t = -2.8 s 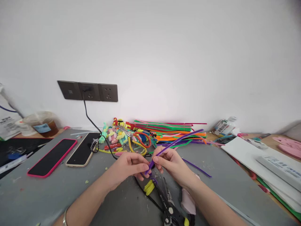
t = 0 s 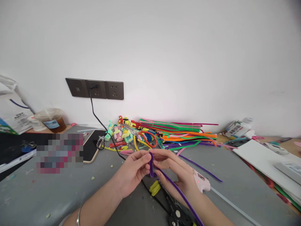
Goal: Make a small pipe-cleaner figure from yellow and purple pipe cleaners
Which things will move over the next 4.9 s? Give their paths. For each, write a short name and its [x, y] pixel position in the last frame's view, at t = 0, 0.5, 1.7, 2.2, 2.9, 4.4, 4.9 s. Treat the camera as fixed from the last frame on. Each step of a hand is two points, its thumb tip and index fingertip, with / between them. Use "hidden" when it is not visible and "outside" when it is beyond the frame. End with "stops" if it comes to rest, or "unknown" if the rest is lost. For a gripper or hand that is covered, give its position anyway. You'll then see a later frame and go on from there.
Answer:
purple pipe cleaner: [162, 173] [159, 174] [159, 164] [161, 168] [156, 167] [155, 161] [157, 154]
left hand: [153, 155]/[150, 157] [152, 153]/[151, 154] [160, 172]/[159, 179] [162, 176]/[157, 178] [156, 158]/[152, 164] [151, 152]/[150, 155] [159, 161]/[154, 159]
right hand: [158, 170]/[155, 172] [156, 171]/[154, 172] [155, 169]/[156, 168] [160, 168]/[159, 172] [162, 169]/[161, 173] [155, 166]/[156, 158] [156, 158]/[153, 152]

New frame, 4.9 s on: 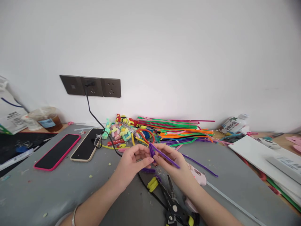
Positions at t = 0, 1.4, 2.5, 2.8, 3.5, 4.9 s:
purple pipe cleaner: [154, 151] [154, 151] [157, 156] [159, 161] [160, 152] [161, 153]
left hand: [156, 157]/[151, 156] [153, 156]/[147, 156] [156, 164]/[153, 160] [157, 166]/[156, 165] [151, 156]/[149, 155] [151, 160]/[151, 156]
right hand: [153, 155]/[150, 149] [154, 154]/[157, 157] [153, 156]/[151, 152] [151, 158]/[148, 151] [163, 146]/[159, 148] [157, 151]/[161, 154]

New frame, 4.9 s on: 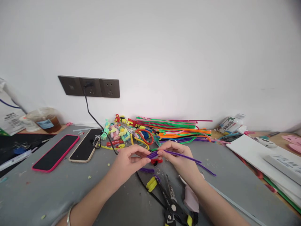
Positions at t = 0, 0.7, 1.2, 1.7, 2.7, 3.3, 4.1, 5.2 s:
purple pipe cleaner: [159, 153] [159, 151] [156, 156] [153, 159] [151, 159] [152, 163] [153, 162] [152, 168]
left hand: [150, 160]/[150, 156] [146, 155]/[148, 158] [150, 155]/[151, 168] [155, 168]/[152, 171] [154, 158]/[148, 165] [153, 157]/[149, 161] [147, 150]/[143, 151] [152, 154]/[154, 168]
right hand: [156, 151]/[160, 153] [157, 151]/[156, 150] [156, 152]/[157, 155] [150, 161]/[153, 165] [157, 155]/[161, 160] [155, 159]/[159, 165] [152, 165]/[151, 163] [156, 160]/[155, 164]

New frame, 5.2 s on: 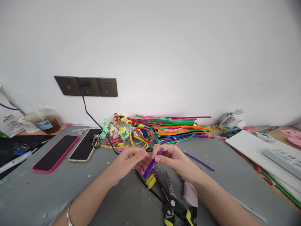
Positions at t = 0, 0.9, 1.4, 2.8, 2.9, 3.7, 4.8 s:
purple pipe cleaner: [151, 165] [148, 162] [149, 157] [149, 156] [148, 155] [147, 155] [148, 165]
left hand: [150, 151]/[153, 165] [150, 152]/[142, 159] [147, 147]/[144, 149] [146, 156]/[148, 159] [146, 155]/[147, 156] [144, 155]/[146, 155] [144, 157]/[147, 157]
right hand: [154, 157]/[154, 161] [152, 157]/[149, 161] [148, 160]/[146, 156] [151, 155]/[152, 159] [151, 154]/[152, 157] [170, 137]/[169, 139] [194, 124]/[192, 126]

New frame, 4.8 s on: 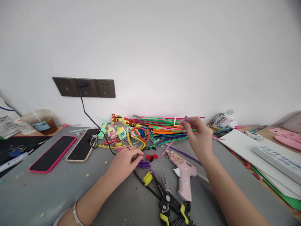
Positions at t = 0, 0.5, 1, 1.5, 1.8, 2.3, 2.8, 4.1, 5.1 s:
purple pipe cleaner: hidden hidden [193, 140] [176, 137] [170, 137] [148, 93] [146, 121] [158, 151] [151, 153]
left hand: [141, 155]/[144, 156] [141, 154]/[144, 154] [157, 148]/[155, 137] [162, 139]/[162, 141] [166, 139]/[166, 141] [124, 102]/[119, 108] [128, 134]/[126, 135] [136, 144]/[134, 147] [141, 148]/[141, 148]
right hand: [187, 123]/[185, 125] [175, 138]/[175, 138] [175, 137]/[171, 139] [175, 137]/[170, 139] [174, 137]/[170, 138] [180, 133]/[177, 134] [184, 129]/[179, 129] [166, 137]/[159, 146] [155, 152]/[155, 161]

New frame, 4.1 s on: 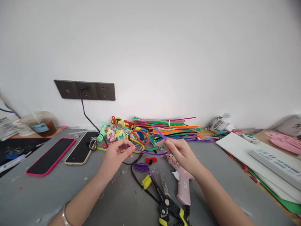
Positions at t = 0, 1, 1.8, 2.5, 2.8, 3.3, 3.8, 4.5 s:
purple pipe cleaner: [158, 154] [151, 156] [148, 157] [154, 161] [153, 156] [152, 146] [162, 148] [160, 145]
left hand: [136, 147]/[134, 149] [141, 151]/[140, 151] [139, 149]/[138, 152] [139, 153]/[142, 151] [137, 151]/[141, 150] [129, 143]/[131, 142] [139, 151]/[140, 150] [140, 154]/[143, 155]
right hand: [165, 140]/[158, 149] [154, 155]/[154, 164] [152, 158]/[147, 160] [147, 171]/[143, 148] [150, 158]/[145, 157] [162, 143]/[154, 143] [160, 155]/[151, 145] [172, 137]/[168, 142]

